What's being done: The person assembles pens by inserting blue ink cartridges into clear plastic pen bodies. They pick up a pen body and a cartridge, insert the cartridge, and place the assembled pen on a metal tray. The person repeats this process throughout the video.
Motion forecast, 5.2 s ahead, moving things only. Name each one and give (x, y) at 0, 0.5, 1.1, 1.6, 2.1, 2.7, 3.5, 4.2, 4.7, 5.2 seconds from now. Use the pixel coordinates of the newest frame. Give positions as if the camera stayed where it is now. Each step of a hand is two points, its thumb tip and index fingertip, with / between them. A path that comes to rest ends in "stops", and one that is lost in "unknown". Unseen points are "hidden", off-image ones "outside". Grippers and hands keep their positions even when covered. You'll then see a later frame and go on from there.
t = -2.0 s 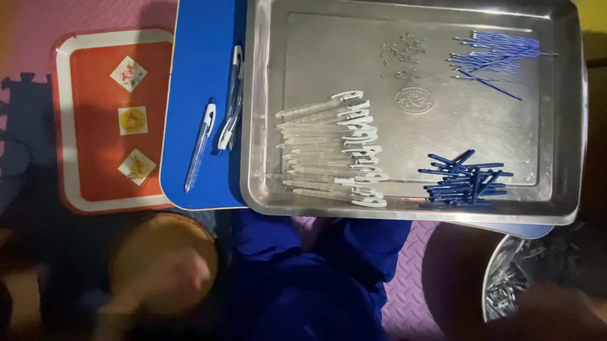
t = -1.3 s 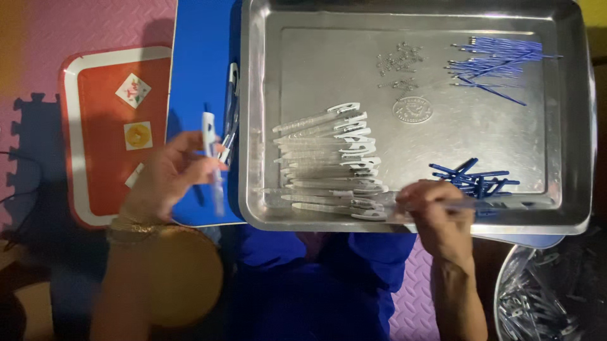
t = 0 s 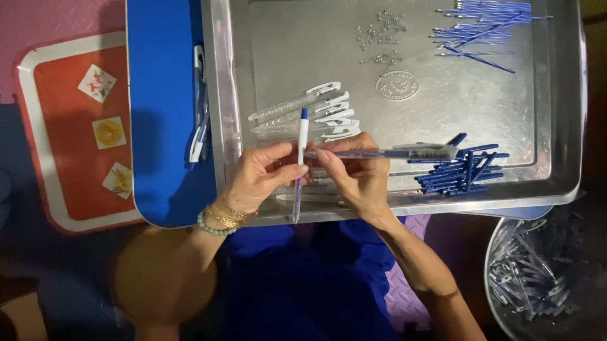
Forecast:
clear pen with white clip and blue button: (379, 153) (368, 170) (392, 200) (371, 113) (366, 121) (497, 123) (487, 34) (439, 91) (415, 120) (374, 120)
clear pen body with white clip: (300, 168) (305, 171) (306, 171) (311, 191) (308, 188) (283, 199) (322, 60) (298, 153) hidden hidden
dark blue pen plunger: (304, 115) (313, 118) (318, 119) hidden hidden hidden (425, 119) (425, 119) hidden hidden
thin blue ink cartridge: hidden hidden hidden hidden hidden (348, 137) (440, 51) (461, 56) hidden hidden
left hand: (312, 168)/(313, 144) (318, 174)/(321, 150) (320, 173)/(324, 146) (324, 195)/(337, 153) (322, 192)/(338, 153) (302, 199)/(328, 151) (338, 52)/(350, 56) (313, 155)/(316, 146) (200, 101)/(189, 81) (196, 119)/(185, 93)
right hand: (306, 153)/(316, 152) (320, 164)/(319, 164) (339, 174)/(337, 166) (338, 144)/(340, 150) (341, 142)/(346, 149) (478, 134)/(477, 155) (465, 34)/(450, 48) (504, 34)/(488, 50) (412, 127)/(422, 128) (378, 127)/(381, 119)

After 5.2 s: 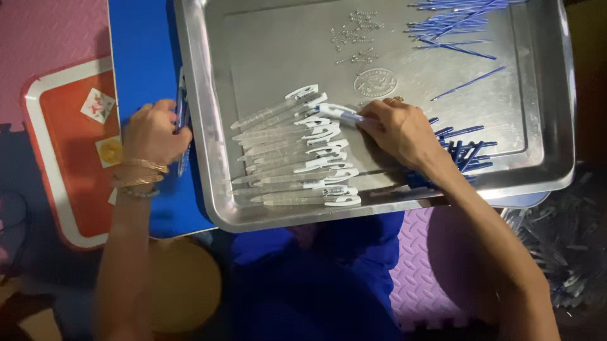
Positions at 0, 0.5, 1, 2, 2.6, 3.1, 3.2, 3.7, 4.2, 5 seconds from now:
clear pen with white clip and blue button: (358, 118) (431, 90) (333, 125) (374, 156) (371, 188) (390, 139) (373, 137) (488, 67) (465, 112) (461, 35)
clear pen body with white clip: (184, 137) (156, 129) (269, 182) (299, 174) (302, 178) (308, 190) (309, 193) (298, 218) (287, 198) (312, 30)
dark blue pen plunger: hidden hidden (300, 135) (305, 125) (302, 128) (328, 142) (342, 134) (421, 91) hidden hidden
thin blue ink cartridge: hidden hidden hidden hidden hidden hidden hidden (340, 149) (333, 129) (417, 36)
left hand: (186, 131)/(175, 107) (155, 136)/(157, 124) (264, 195)/(278, 191) (310, 181)/(312, 158) (317, 183)/(312, 169) (317, 198)/(320, 177) (320, 202)/(326, 180) (308, 226)/(329, 170) (298, 202)/(317, 152) (345, 40)/(328, 52)
right hand: (362, 125)/(365, 117) (398, 98)/(376, 120) (300, 156)/(289, 139) (311, 162)/(322, 156) (306, 171)/(319, 168) (345, 134)/(331, 125) (327, 144)/(319, 148) (454, 64)/(439, 74) (428, 131)/(416, 116) (443, 26)/(446, 9)

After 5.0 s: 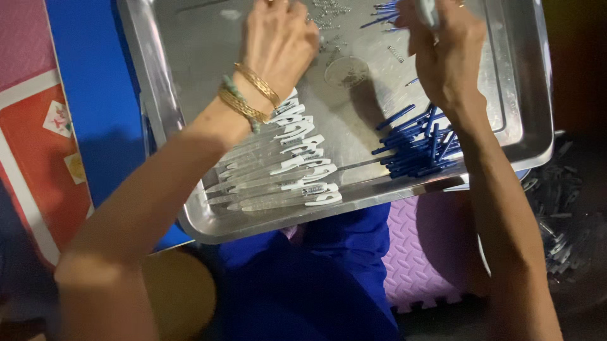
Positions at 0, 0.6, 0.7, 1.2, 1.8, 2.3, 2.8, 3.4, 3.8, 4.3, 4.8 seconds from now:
clear pen with white clip and blue button: (429, 14) (408, 32) (405, 34) (395, 43) (446, 42) (407, 86) (362, 125) (361, 126) (337, 185) (374, 90) (443, 60)
clear pen body with white clip: (270, 21) (263, 105) (269, 145) hidden hidden hidden hidden hidden hidden hidden hidden
clear pen body with white clip: (146, 137) (146, 137) (146, 137) (146, 137) (111, 129) (246, 138) (274, 147) (277, 151) (283, 153) (301, 176) (316, 210)
dark blue pen plunger: hidden hidden hidden hidden hidden (233, 76) (271, 91) (275, 91) (279, 90) (327, 120) (391, 109)
left hand: (310, 28)/(294, 42) (277, 88)/(254, 115) (280, 147)/(284, 142) (134, 126)/(124, 107) (122, 139)/(105, 123) (255, 147)/(261, 122) (284, 152)/(286, 130) (292, 154)/(290, 136) (293, 151)/(290, 134) (314, 182)/(321, 154) (327, 215)/(347, 156)
right hand: (410, 6)/outside outside/(474, 24) outside/(480, 16) (394, 49)/(404, 52) (436, 52)/(438, 58) (355, 96)/(334, 130) (289, 133)/(304, 127) (288, 134)/(302, 131) (292, 150)/(296, 141) (328, 113)/(313, 110) (418, 66)/(404, 90)

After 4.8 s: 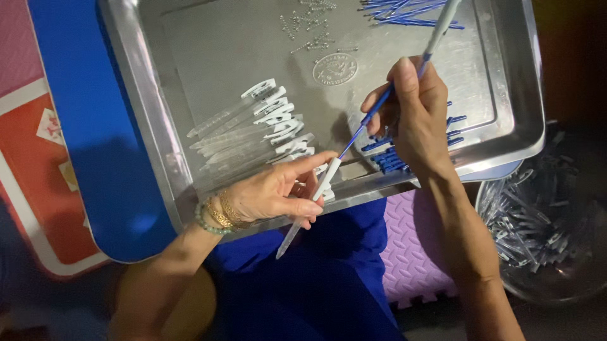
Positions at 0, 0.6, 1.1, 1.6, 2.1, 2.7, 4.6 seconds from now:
clear pen with white clip and blue button: (429, 52) (475, 61) (475, 59) (439, 83) outside outside hidden
clear pen body with white clip: (308, 208) (319, 213) (321, 215) (311, 175) (276, 86) (258, 31) hidden
dark blue pen plunger: (378, 104) (402, 97) (418, 108) hidden hidden hidden hidden
thin blue ink cartridge: (350, 144) (368, 145) (375, 151) (365, 106) (412, 16) (412, 17) hidden
left hand: (319, 213)/(338, 153) (332, 212)/(352, 157) (335, 217)/(359, 163) (327, 176)/(352, 120) (291, 86)/(304, 67) (284, 22)/(277, 36) (114, 266)/(113, 249)
right hand: (403, 60)/(392, 84) (445, 77)/(430, 86) (448, 68)/(443, 90) (416, 95)/(406, 81) outside/(447, 8) outside/(442, 1) (468, 198)/(513, 192)

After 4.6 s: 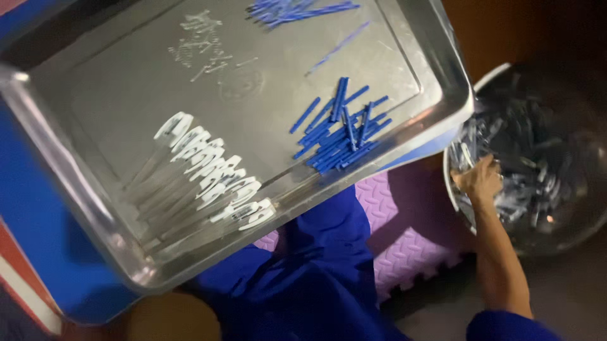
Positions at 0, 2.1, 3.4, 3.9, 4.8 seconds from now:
bunch of clear pens with white clips: (488, 180) outside (34, 225) (61, 221) (55, 222)
left hand: (101, 323)/(98, 306) (52, 175)/(46, 177) outside/(27, 201) (26, 214)/(9, 199) (73, 251)/(25, 244)
right hand: (449, 171)/(492, 155) (81, 241)/outside (53, 278)/(66, 231) (88, 251)/(69, 214) (124, 200)/(125, 180)

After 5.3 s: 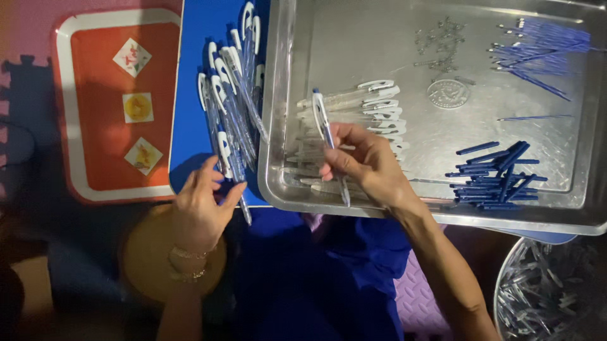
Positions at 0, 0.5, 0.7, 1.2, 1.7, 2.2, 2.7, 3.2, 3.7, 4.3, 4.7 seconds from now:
clear pen body with white clip: (234, 178) (269, 174) (349, 167) (383, 160) (381, 161) (383, 169) (419, 179) (424, 205) (464, 181) (431, 31) (439, 83)
clear pen with white clip and blue button: (330, 147) (428, 129) (440, 130) (448, 152) (442, 162) (423, 217) (466, 120) outside (515, 112) (556, 36) (562, 45)
dark blue pen plunger: hidden hidden (320, 118) (358, 114) (361, 117) (372, 121) (409, 136) (521, 100) hidden hidden hidden
thin blue ink cartridge: hidden hidden hidden hidden hidden hidden hidden (426, 149) (459, 123) (506, 41) (501, 49)
left hand: (242, 186)/(217, 161) (264, 191)/(255, 155) (325, 165)/(333, 148) (358, 169)/(362, 149) (361, 173)/(362, 145) (370, 176)/(369, 155) (379, 194)/(388, 161) (378, 214)/(400, 162) (405, 187)/(423, 137) (413, 35)/(394, 45) (378, 87)/(387, 87)
right hand: (326, 150)/(320, 136) (426, 125)/(415, 125) (400, 142)/(407, 132) (378, 153)/(389, 145) (370, 155)/(380, 151) (384, 177)/(389, 178) (433, 113)/(413, 128) (559, 72)/(542, 86) (490, 127)/(463, 116) (547, 19)/(518, 33) (543, 30)/(517, 43)

